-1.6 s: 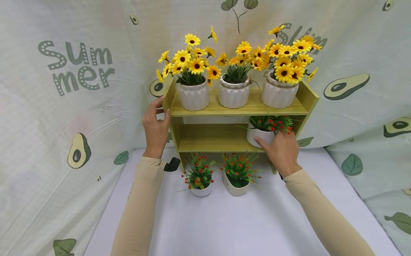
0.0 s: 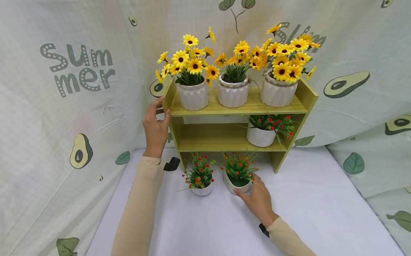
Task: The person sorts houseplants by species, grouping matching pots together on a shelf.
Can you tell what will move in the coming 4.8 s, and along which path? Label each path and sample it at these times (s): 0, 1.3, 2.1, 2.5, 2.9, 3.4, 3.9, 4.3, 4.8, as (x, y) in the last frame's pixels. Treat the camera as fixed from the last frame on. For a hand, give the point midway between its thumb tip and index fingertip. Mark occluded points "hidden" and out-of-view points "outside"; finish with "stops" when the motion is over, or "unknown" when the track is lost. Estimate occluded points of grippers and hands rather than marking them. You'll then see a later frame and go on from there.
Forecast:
cream pot with lettering and red flowers: (238, 178) (238, 177) (240, 177) (243, 177) (246, 175) (238, 155) (229, 139) (227, 135) (227, 132)
right hand: (246, 184) (240, 187) (243, 183) (246, 183) (251, 180) (242, 161) (232, 145) (230, 142) (232, 134)

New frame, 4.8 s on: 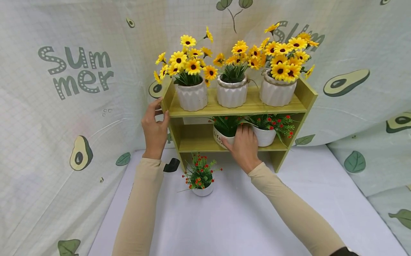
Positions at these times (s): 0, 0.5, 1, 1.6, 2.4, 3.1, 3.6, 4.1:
small white pot with red flowers: (202, 181) (202, 181) (202, 181) (202, 181) (201, 181) (208, 182) (207, 165) (199, 146)
right hand: (232, 134) (235, 139) (229, 177) (211, 188) (202, 184) (207, 187) (204, 168) (203, 150)

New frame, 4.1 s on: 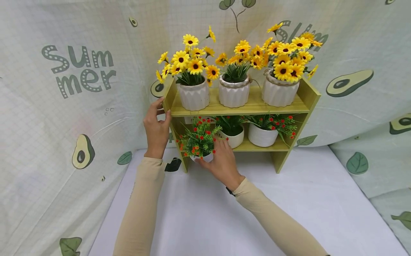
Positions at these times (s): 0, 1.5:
small white pot with red flowers: (201, 146) (196, 134)
right hand: (205, 150) (200, 138)

